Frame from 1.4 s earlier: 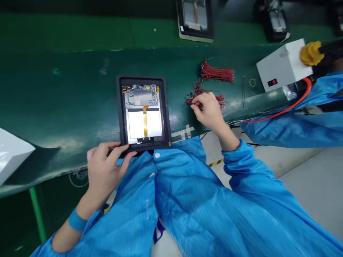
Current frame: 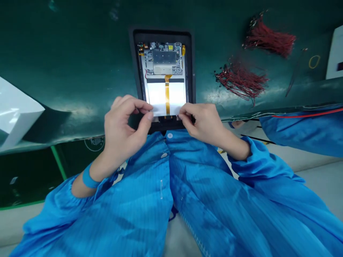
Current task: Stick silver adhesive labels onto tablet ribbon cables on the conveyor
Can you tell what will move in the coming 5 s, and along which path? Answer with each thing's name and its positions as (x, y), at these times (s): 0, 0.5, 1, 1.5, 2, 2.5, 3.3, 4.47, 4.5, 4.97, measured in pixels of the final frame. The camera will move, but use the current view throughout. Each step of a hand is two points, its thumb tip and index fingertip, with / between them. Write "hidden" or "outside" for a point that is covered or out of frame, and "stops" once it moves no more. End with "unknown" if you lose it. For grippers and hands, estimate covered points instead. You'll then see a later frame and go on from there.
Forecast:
white label backing sheet: (17, 111) (17, 111) (17, 111) (17, 111) (17, 111) outside (3, 180) (43, 176) stops
silver adhesive label: hidden hidden hidden hidden hidden hidden outside (63, 136) (64, 135) (69, 139)
thin red wire: (166, 115) (170, 120) (172, 118) hidden hidden hidden hidden hidden hidden hidden
left hand: (152, 114)/(153, 113) (162, 132)/(166, 127) (166, 131)/(173, 125) (172, 131)/(177, 126) (116, 128)/(117, 109) (36, 166)/(22, 153) outside (45, 134)/(59, 139) (46, 133)/(60, 139) (53, 134)/(69, 142)
right hand: (182, 116)/(181, 120) (181, 123)/(181, 126) (179, 122)/(179, 124) (181, 120)/(182, 122) (192, 109)/(196, 112) outside/(9, 96) (15, 139)/(19, 134) (73, 119)/(66, 121) (76, 122)/(65, 123) (63, 121)/(72, 126)

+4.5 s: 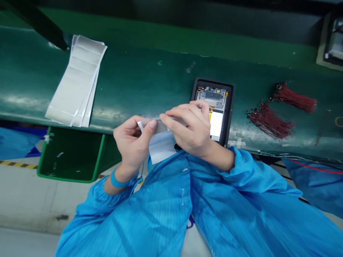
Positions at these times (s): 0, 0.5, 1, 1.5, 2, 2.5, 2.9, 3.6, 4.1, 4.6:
white label backing sheet: (160, 141) (164, 142) (163, 140) (164, 130) (132, 103) (142, 91) stops
silver adhesive label: (159, 126) (163, 128) (160, 126) (169, 123) (190, 106) (201, 136) (201, 136) (200, 135) (199, 136) (203, 136)
left hand: (158, 122)/(154, 127) (160, 123)/(158, 130) (161, 124)/(158, 127) (164, 123)/(150, 106) (116, 77)/(101, 75) (175, 143)/(176, 134) (185, 142)/(197, 135) (189, 142)/(200, 135) (188, 142)/(199, 135) (201, 145)/(209, 137)
right hand: (170, 120)/(159, 120) (170, 117)/(167, 121) (168, 122)/(164, 122) (177, 113)/(175, 117) (198, 99)/(198, 103) (207, 136)/(208, 139) (207, 136)/(207, 138) (207, 137)/(206, 139) (207, 136)/(204, 136) (216, 136)/(212, 138)

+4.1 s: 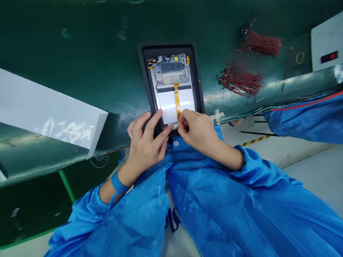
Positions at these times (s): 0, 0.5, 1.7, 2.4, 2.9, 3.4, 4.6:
open tablet in black tray: (172, 89) (172, 89) (172, 89) (172, 89) (172, 89) (172, 89) outside
left hand: (165, 138)/(173, 127) (180, 136)/(185, 123) (159, 140)/(169, 127) (157, 121)/(153, 111) (146, 62)/(137, 61) (153, 62)/(143, 64) (48, 51)/(36, 44)
right hand: (182, 123)/(180, 124) (192, 120)/(189, 122) (203, 127)/(194, 124) (218, 105)/(210, 104) (208, 105)/(202, 103) (207, 105)/(200, 104) outside

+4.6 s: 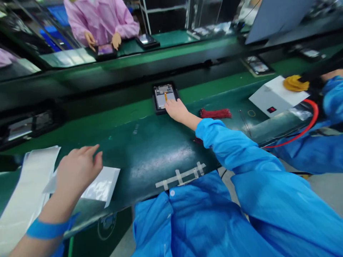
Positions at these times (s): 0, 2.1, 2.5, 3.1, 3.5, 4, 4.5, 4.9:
open tablet in black tray: (165, 96) (187, 84) stops
open tablet in taped black tray: (29, 126) hidden (87, 132) (163, 162) stops
thin red wire: hidden hidden hidden hidden (199, 139) (184, 149) (168, 174) (170, 182)
right hand: (170, 107)/(168, 107) (118, 130)/(114, 133) (143, 135)/(140, 136) (190, 152)/(186, 145) (202, 139)/(200, 140) (187, 150)/(186, 151) (170, 176)/(170, 175) (179, 180)/(180, 184)

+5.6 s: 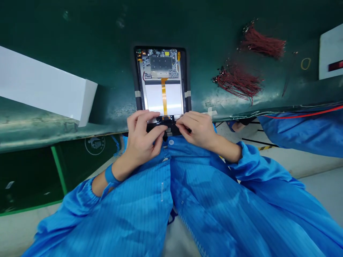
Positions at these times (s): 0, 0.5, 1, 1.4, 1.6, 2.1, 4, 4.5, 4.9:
white label backing sheet: (47, 84) (47, 84) (47, 84) (48, 99) (89, 112) (96, 142) hidden outside hidden
silver adhesive label: hidden hidden hidden hidden hidden outside hidden (102, 97) (183, 101)
left hand: (161, 132)/(166, 128) (166, 131)/(174, 125) (104, 114)/(75, 91) (89, 140)/(92, 129) (111, 151)/(107, 139) outside unknown
right hand: (178, 123)/(179, 128) (178, 124)/(179, 127) (188, 115)/(185, 117) (51, 67)/(52, 53) (31, 73)/(7, 61) outside unknown

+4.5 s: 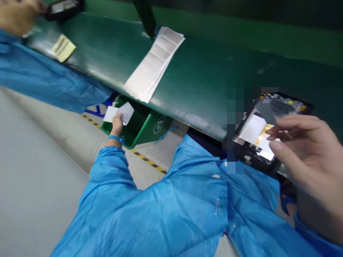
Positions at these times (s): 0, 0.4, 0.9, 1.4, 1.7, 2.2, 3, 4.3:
silver adhesive label: (265, 111) (304, 142) (247, 143) stops
right hand: (262, 144)/(276, 122) (312, 147)/(317, 152) (255, 144)/(257, 149) (255, 145)/(256, 149) (254, 145)/(254, 148) (268, 147)/(268, 148) (268, 148)/(263, 147) (269, 149)/(262, 148)

